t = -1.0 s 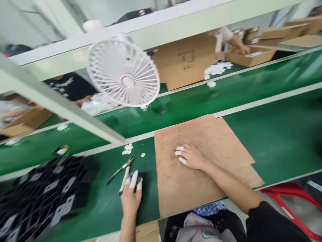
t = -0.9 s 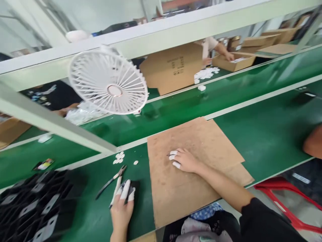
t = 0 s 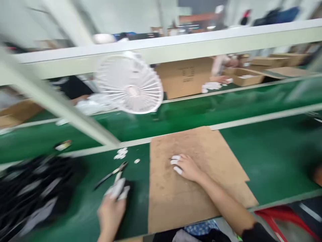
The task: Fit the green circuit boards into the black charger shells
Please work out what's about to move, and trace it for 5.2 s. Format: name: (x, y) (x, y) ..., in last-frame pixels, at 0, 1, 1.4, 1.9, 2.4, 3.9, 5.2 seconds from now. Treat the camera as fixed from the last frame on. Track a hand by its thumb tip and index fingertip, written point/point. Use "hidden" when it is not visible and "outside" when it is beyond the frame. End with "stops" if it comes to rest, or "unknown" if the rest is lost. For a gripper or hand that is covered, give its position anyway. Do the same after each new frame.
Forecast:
black charger shell with circuit board and plug cap: hidden (103, 222) (95, 221) (102, 239) (108, 223) (153, 165) (156, 165)
right hand: (174, 169)/(169, 165) (180, 169)/(175, 163) (173, 177)/(167, 166) (135, 232)/(140, 184) (134, 227)/(134, 190) (165, 167)/(164, 167) (160, 159)/(155, 161)

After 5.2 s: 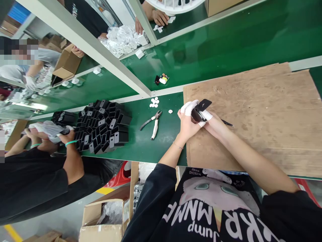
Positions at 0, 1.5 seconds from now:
black charger shell with circuit board and plug cap: (199, 114) (221, 58)
green circuit board with black plug cap: (163, 79) (183, 73)
left hand: (207, 119)/(197, 103) (182, 105)/(179, 95)
right hand: (201, 107)/(192, 109) (183, 82)/(182, 76)

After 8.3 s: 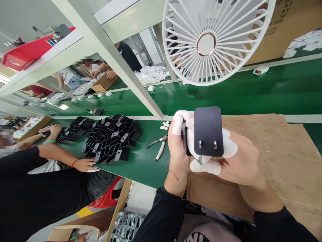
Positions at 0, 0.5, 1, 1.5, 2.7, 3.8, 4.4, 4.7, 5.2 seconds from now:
green circuit board with black plug cap: (201, 143) (194, 135) (178, 131) (169, 162) hidden hidden hidden hidden hidden
black charger shell: (189, 140) (190, 135) (177, 133) (169, 163) (172, 160) (164, 177) (156, 177) (157, 173) (167, 178)
right hand: (187, 163)/(188, 145) (185, 148)/(185, 117) (173, 145)/(174, 125) (171, 173)/(170, 159) (178, 168)/(172, 155) (181, 153)/(177, 148) (180, 153)/(177, 148) (178, 152)/(175, 148) (171, 192)/(159, 168)

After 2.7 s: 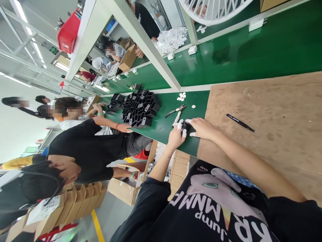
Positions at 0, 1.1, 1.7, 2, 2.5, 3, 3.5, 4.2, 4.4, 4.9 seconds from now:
black charger shell: (185, 127) (177, 138) (171, 138) (171, 135) (177, 134) (175, 132) (178, 129) (183, 125) (182, 126) (180, 129)
left hand: (184, 130)/(181, 120) (170, 142)/(170, 136) (170, 143)/(169, 137) (166, 137)/(168, 132) (171, 136)/(177, 127) (163, 137)/(166, 129) (168, 139)/(167, 128) (166, 132)/(172, 131) (178, 135)/(176, 124) (175, 126)/(173, 115)
right hand: (191, 134)/(186, 123) (194, 121)/(191, 117) (193, 121)/(191, 117) (191, 119)/(188, 116) (179, 142)/(170, 124) (185, 141)/(170, 123) (183, 139)/(177, 121) (188, 132)/(183, 118) (185, 136)/(183, 119) (182, 138)/(179, 121)

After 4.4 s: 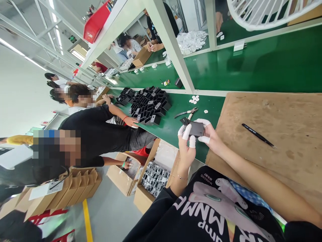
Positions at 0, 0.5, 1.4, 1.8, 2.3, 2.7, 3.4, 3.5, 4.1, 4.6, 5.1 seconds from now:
black charger shell: (196, 129) (194, 131) (181, 131) (183, 134) (187, 138) (191, 138) (198, 137) (207, 137) (223, 138) (210, 127) (216, 129)
left hand: (192, 137)/(190, 126) (190, 128)/(188, 116) (182, 135)/(181, 129) (182, 138)/(183, 133) (185, 143)/(187, 137) (187, 144)/(190, 136) (185, 132)/(189, 122) (193, 131)/(203, 122) (201, 132)/(205, 120) (201, 125)/(198, 115) (215, 136)/(192, 114)
right hand: (198, 140)/(197, 122) (194, 141)/(194, 123) (209, 120)/(208, 112) (209, 119)/(207, 112) (211, 117)/(208, 112) (215, 114)/(211, 112) (217, 112)/(211, 113) (217, 113)/(211, 113) (214, 113)/(208, 115) (206, 121)/(200, 122) (209, 120)/(202, 128)

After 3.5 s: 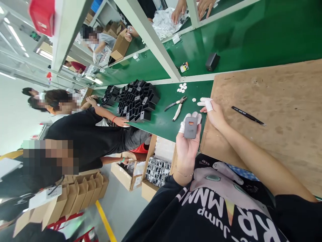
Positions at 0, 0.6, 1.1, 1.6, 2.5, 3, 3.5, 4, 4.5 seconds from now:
green circuit board with black plug cap: hidden hidden hidden (207, 114) hidden hidden hidden (266, 31) (266, 31)
black charger shell: (191, 128) (205, 127) (192, 117) (199, 118) (201, 93) (212, 49) (241, 42) stops
green circuit board with black plug cap: (184, 67) (184, 67) (184, 67) (184, 67) (184, 67) (184, 67) (277, 25) (208, 97) (210, 103)
left hand: (182, 123)/(191, 111) (188, 123)/(191, 109) (188, 115)/(185, 105) (204, 124)/(177, 105) (205, 98)/(179, 82) (208, 64)/(202, 46) (237, 54)/(233, 61) (205, 94)/(198, 104) (158, 107)/(151, 101)
right hand: (205, 100)/(200, 100) (202, 100)/(197, 102) (193, 109)/(189, 111) (196, 108)/(191, 118) (219, 89)/(210, 88) (202, 107)/(200, 102) (205, 105)/(202, 100) (199, 105)/(206, 91) (204, 101)/(204, 97)

